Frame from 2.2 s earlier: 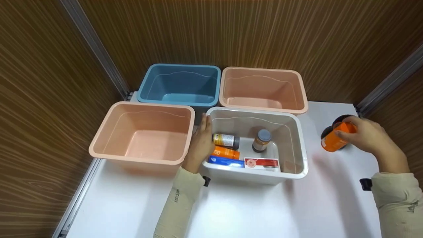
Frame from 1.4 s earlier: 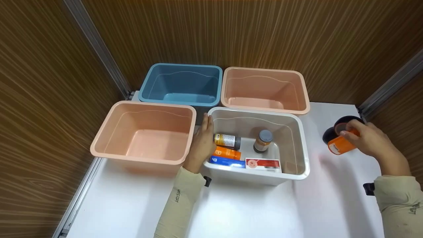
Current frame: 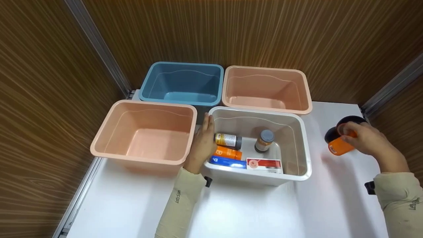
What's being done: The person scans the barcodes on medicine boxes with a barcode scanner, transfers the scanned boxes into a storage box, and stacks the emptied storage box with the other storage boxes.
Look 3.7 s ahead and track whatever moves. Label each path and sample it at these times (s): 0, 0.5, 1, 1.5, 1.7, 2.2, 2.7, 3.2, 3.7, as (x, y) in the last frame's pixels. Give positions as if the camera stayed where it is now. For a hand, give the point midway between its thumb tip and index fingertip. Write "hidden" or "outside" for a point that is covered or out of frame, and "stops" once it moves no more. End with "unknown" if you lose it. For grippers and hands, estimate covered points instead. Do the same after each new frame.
orange bottle: (344, 143) (341, 137) (340, 135) (346, 133) (343, 131) (345, 142) (351, 142) (349, 139) (328, 103)
right hand: (346, 135) (347, 133) (344, 129) (349, 124) (349, 123) (348, 134) (359, 137) (356, 133) (332, 92)

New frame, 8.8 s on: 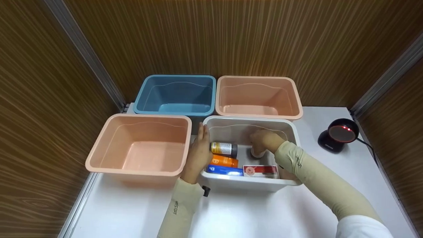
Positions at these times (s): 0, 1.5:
gray-capped bottle with white and yellow label: (258, 151) (239, 127)
right hand: (262, 147) (250, 127)

